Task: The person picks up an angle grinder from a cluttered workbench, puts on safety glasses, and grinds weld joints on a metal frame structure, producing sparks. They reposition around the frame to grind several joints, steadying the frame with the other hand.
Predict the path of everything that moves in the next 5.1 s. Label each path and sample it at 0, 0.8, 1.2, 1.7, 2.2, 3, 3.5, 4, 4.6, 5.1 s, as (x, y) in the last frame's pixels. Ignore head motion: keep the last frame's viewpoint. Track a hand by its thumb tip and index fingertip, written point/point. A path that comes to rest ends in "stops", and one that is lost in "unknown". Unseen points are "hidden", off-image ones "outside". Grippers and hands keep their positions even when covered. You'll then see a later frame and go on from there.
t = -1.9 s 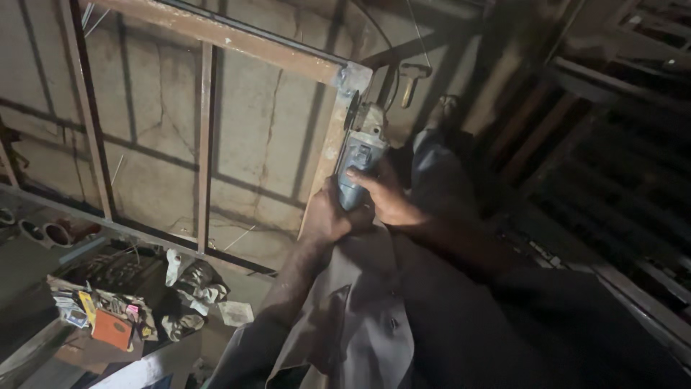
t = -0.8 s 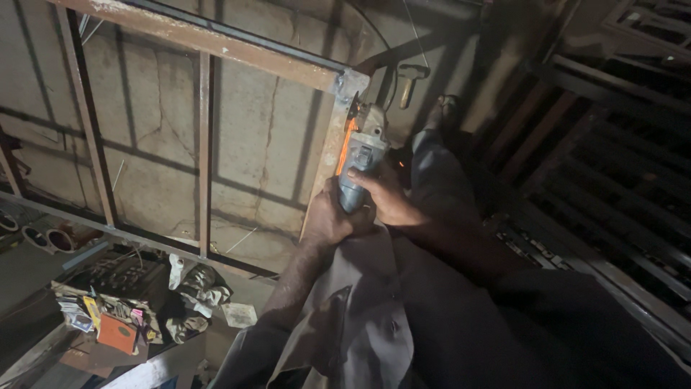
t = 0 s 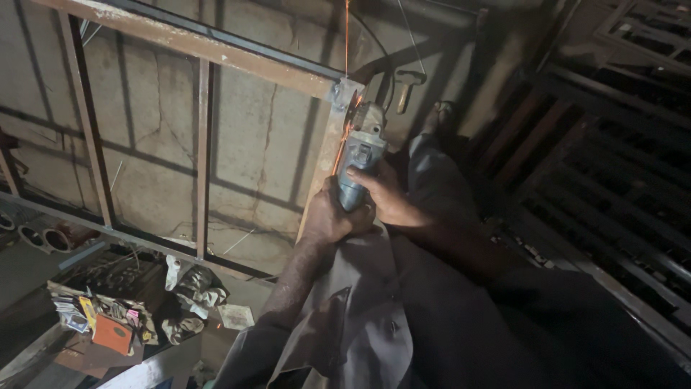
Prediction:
blue angle grinder: (361, 156) (365, 147) (369, 142) (382, 147) (372, 167) (372, 163) (375, 157) (374, 158) (378, 158) (382, 147)
left hand: (369, 210)/(341, 181) (371, 197)/(342, 170) (373, 194)/(347, 170) (391, 201)/(357, 175) (382, 217)/(354, 190) (384, 215)/(366, 191) (388, 208)/(366, 192) (387, 208)/(362, 192) (387, 206)/(361, 190) (388, 200)/(367, 181)
right hand: (352, 172)/(354, 158) (356, 163)/(359, 153) (360, 157)/(362, 146) (376, 166)/(372, 159) (366, 185)/(364, 178) (365, 179)/(364, 168) (367, 175)/(367, 163) (365, 173)/(368, 170) (371, 174)/(371, 165) (381, 163)/(389, 152)

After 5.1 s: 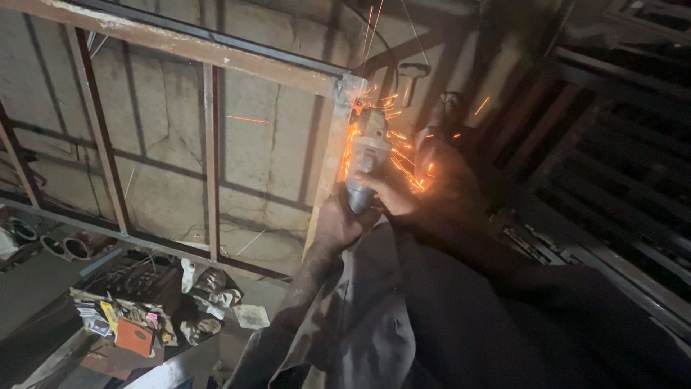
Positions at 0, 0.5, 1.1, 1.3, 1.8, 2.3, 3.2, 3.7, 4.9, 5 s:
right hand: (363, 175)/(373, 163) (372, 178)/(379, 162) (358, 168)/(353, 173) (368, 168)/(369, 169) (359, 171)/(361, 167) (360, 169)/(361, 168) (359, 169)/(365, 166) (359, 165)/(360, 158) (363, 165)/(366, 152) (361, 168)/(363, 157)

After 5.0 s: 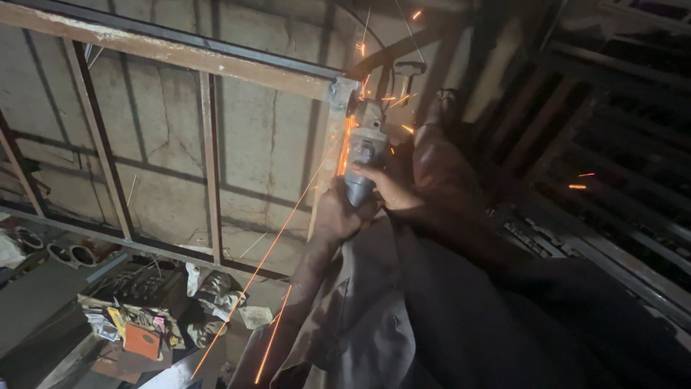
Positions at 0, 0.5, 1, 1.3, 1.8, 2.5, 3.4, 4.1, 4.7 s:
blue angle grinder: (364, 151) (366, 147) (367, 148) (367, 148) (365, 141) (360, 168) (362, 156) (364, 151) (364, 149)
left hand: (378, 202)/(352, 188) (378, 200)/(355, 188) (378, 198)/(352, 183) (379, 198)/(358, 186) (375, 195)/(349, 180) (374, 217)/(346, 197) (376, 205)/(344, 187) (379, 201)/(351, 182) (379, 199)/(352, 181)
right hand: (358, 166)/(360, 156) (359, 162)/(361, 156) (359, 164)/(363, 154) (359, 164)/(363, 155) (358, 157)/(360, 149) (357, 183)/(357, 174) (357, 173)/(357, 163) (357, 165)/(361, 162) (357, 163)/(359, 158)

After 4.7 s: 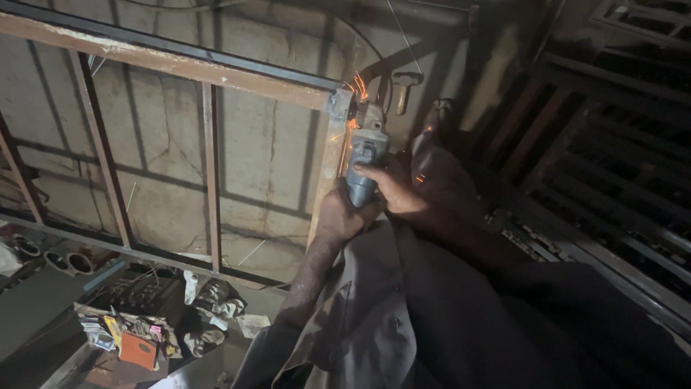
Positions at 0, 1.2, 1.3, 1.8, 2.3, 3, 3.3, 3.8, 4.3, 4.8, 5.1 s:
blue angle grinder: (366, 152) (375, 177) (374, 179) (387, 165) (386, 132) (414, 97) (418, 73) (424, 64) (416, 52) (411, 49) (408, 54)
grinder power cord: hidden hidden hidden (288, 283) (302, 268) (303, 267) (315, 258) (317, 252) (317, 254) (323, 253) (324, 254)
left hand: (381, 202)/(354, 185) (383, 224)/(353, 195) (384, 228)/(354, 197) (392, 216)/(357, 194) (308, 262)/(303, 259) (369, 244)/(367, 238) (384, 225)/(383, 219) (393, 212)/(383, 208) (404, 208)/(385, 205) (410, 208)/(392, 206) (410, 209)/(394, 203)
right hand: (359, 167)/(361, 162) (366, 184)/(359, 186) (366, 187)/(360, 186) (380, 169)/(371, 170) (382, 114)/(372, 116) (401, 106)/(402, 90) (406, 87)/(403, 66) (414, 82)/(410, 66) (408, 74)/(409, 57) (403, 70)/(406, 51) (401, 72)/(402, 54)

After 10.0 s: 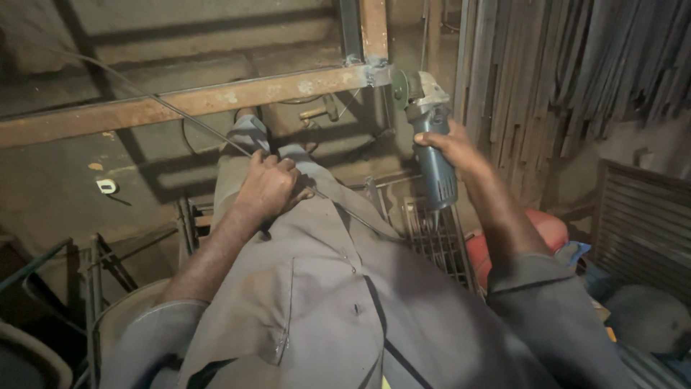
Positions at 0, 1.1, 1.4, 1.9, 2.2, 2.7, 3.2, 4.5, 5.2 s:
left hand: (306, 196)/(290, 180) (305, 197)/(291, 183) (310, 200)/(294, 183) (419, 189)/(400, 182) (432, 184)/(417, 193) (443, 185)/(429, 188) (443, 187)/(430, 191) (452, 185)/(441, 175) (453, 186)/(441, 179)
right hand: (420, 138)/(424, 125) (415, 139)/(417, 127) (417, 144)/(417, 128) (417, 144)/(420, 131) (418, 147)/(420, 136) (423, 143)/(423, 130) (421, 146)/(422, 134) (425, 145)/(426, 140) (425, 145)/(428, 131)

